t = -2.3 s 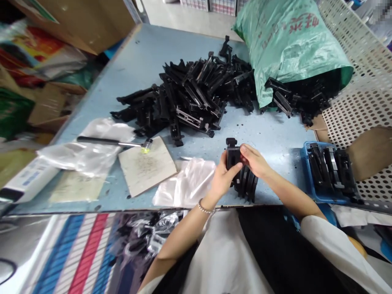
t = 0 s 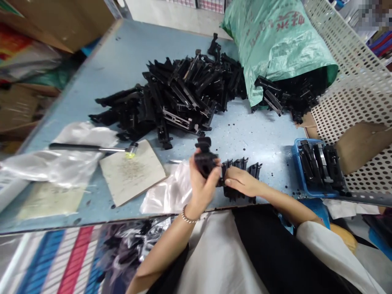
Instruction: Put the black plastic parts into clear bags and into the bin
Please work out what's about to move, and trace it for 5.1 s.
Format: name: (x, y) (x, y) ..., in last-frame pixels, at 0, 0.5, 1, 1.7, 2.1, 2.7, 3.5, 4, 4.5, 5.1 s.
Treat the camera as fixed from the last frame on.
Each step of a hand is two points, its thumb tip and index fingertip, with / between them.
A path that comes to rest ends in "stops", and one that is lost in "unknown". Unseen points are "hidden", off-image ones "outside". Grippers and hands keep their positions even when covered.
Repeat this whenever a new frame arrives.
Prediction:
black plastic part: (273, 99) (271, 99) (251, 135) (210, 184) (205, 171) (223, 175) (205, 176) (189, 182) (188, 181) (178, 189)
right hand: (225, 177)/(227, 181) (272, 108)/(276, 105) (258, 147)/(258, 141) (227, 167)/(228, 175) (224, 177)/(223, 177) (254, 134)/(253, 126) (227, 179)/(223, 177) (215, 180)/(213, 180) (212, 178)/(207, 179) (204, 183)/(203, 186)

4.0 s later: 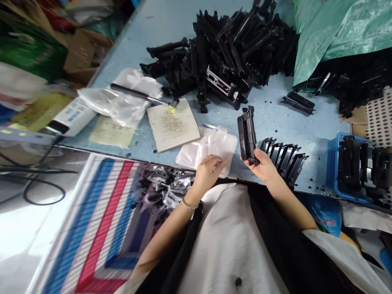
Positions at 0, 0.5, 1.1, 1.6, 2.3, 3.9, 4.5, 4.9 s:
black plastic part: (266, 149) (266, 149) (266, 149) (266, 149) (266, 149) (262, 160) (249, 148) (248, 136)
black plastic part: (247, 136) (243, 136) (229, 142) (231, 143) (234, 141) hidden hidden hidden
left hand: (226, 164)/(226, 164) (221, 151)/(218, 153) (220, 156)/(217, 150) (211, 148)/(209, 146) (223, 156)/(217, 158) unknown
right hand: (254, 149)/(247, 150) (249, 147)/(242, 148) (238, 151)/(235, 153) (237, 152)/(232, 153) (240, 149)/(235, 152) (261, 152)/(249, 150) (252, 151)/(247, 144) (247, 150)/(242, 150)

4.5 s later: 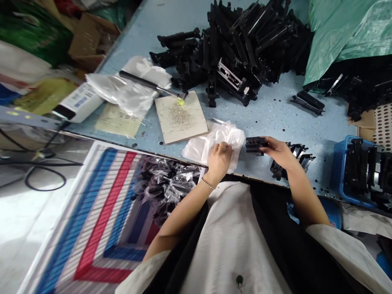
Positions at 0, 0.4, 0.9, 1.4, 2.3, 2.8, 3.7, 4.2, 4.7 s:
black plastic part: (277, 167) (277, 167) (277, 167) (277, 167) (277, 167) (276, 160) (240, 132) (234, 163) (236, 150)
black plastic part: (258, 145) (260, 132) (255, 131) (247, 134) (220, 154) hidden hidden hidden hidden
clear plastic bag: (219, 141) (219, 143) (221, 145) (222, 145) (216, 149) hidden hidden hidden hidden
left hand: (230, 150)/(231, 150) (228, 149)/(226, 148) (227, 146)/(223, 150) (214, 150)/(223, 148) (224, 181)/(232, 169) (210, 175)/(209, 180) (218, 146)/(218, 146) (211, 151)/(221, 137) (207, 165)/(215, 160)
right hand: (260, 148)/(256, 141) (258, 146)/(251, 147) (251, 146)/(246, 144) (242, 148)/(240, 148) (231, 170)/(226, 167) (283, 149)/(272, 146) (240, 144)/(238, 147) (243, 172)/(240, 175) (242, 159)/(241, 164)

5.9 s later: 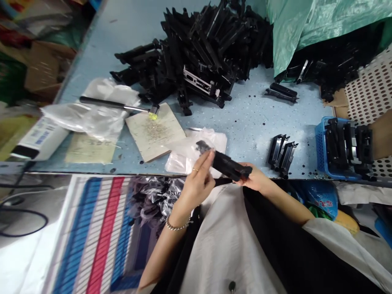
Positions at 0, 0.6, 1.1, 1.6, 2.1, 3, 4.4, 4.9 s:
black plastic part: (223, 163) (202, 171) hidden hidden hidden hidden hidden hidden
black plastic part: (277, 153) (277, 153) (261, 154) (247, 133) (220, 123) (220, 128) hidden hidden
black plastic part: (287, 158) (287, 158) (287, 158) (287, 158) (287, 158) (287, 158) (282, 160) (234, 131)
clear plastic bag: (195, 149) (197, 161) hidden hidden hidden hidden hidden hidden
left hand: (211, 174)/(217, 153) (199, 199)/(215, 184) (196, 190)/(195, 198) (210, 153)/(209, 157) (210, 156)/(209, 153) (200, 152)/(204, 152) (201, 174)/(203, 172) (209, 151)/(209, 153)
right hand: (231, 167)/(232, 172) (229, 181)/(220, 177) (269, 144)/(262, 142) (250, 142)/(250, 144) (224, 138)/(225, 141) (221, 140)/(224, 142) (292, 150)/(282, 146) (242, 146)/(240, 149)

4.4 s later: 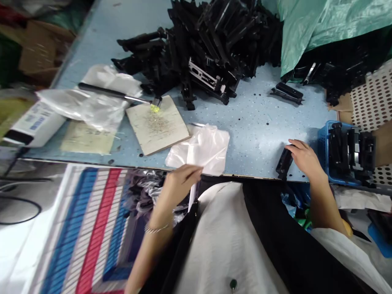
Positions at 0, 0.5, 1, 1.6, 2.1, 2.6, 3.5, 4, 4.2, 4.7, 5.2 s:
black plastic part: (285, 162) (244, 131) (223, 125) (220, 162) (189, 167) hidden hidden hidden hidden hidden hidden
black plastic part: (287, 93) (287, 93) (287, 93) (287, 93) (287, 93) (287, 93) (264, 130) (255, 133) (251, 135) (265, 154) (272, 150)
black plastic part with metal plate: (205, 78) (205, 78) (205, 78) (205, 78) (205, 78) (205, 78) (205, 78) (205, 78) (205, 78) (212, 79) (214, 107)
clear plastic bag: hidden (204, 147) (204, 149) (199, 146) (193, 158) hidden hidden hidden hidden hidden hidden
left hand: (202, 172)/(204, 169) (211, 149)/(211, 151) (199, 152)/(206, 151) (195, 154)/(203, 135) (211, 186)/(218, 169) unknown
right hand: (294, 153)/(284, 147) (246, 146)/(243, 148) (228, 139)/(229, 143) (234, 170)/(231, 173) (216, 174)/(213, 173) (226, 160)/(223, 160) (267, 140)/(256, 149) (269, 127)/(259, 139) (246, 164)/(247, 160) (229, 93)/(228, 90) (232, 116)/(231, 115)

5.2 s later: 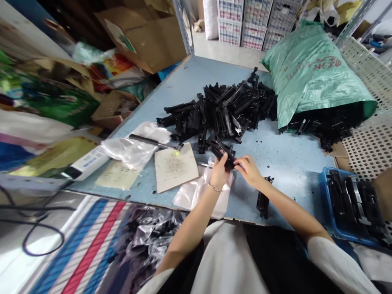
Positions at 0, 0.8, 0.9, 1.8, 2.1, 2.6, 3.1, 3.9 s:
black plastic part with metal plate: (222, 154) (245, 173) (243, 173) (256, 192) (260, 197) stops
black plastic part: hidden hidden hidden (236, 124) (235, 153) (249, 187) (236, 170) (247, 191)
left hand: (226, 152)/(227, 150) (247, 171)/(240, 156) (244, 168)/(236, 156) (252, 186)/(252, 178) (233, 151)/(233, 149) (258, 176)/(258, 182) (242, 168)/(231, 160) (229, 158)/(228, 155)
right hand: (236, 162)/(235, 161) (254, 170)/(253, 178) (246, 184)/(248, 183) (236, 126)/(240, 125) (241, 163)/(242, 154) (252, 167)/(253, 166) (244, 180)/(244, 184) (240, 152)/(235, 152)

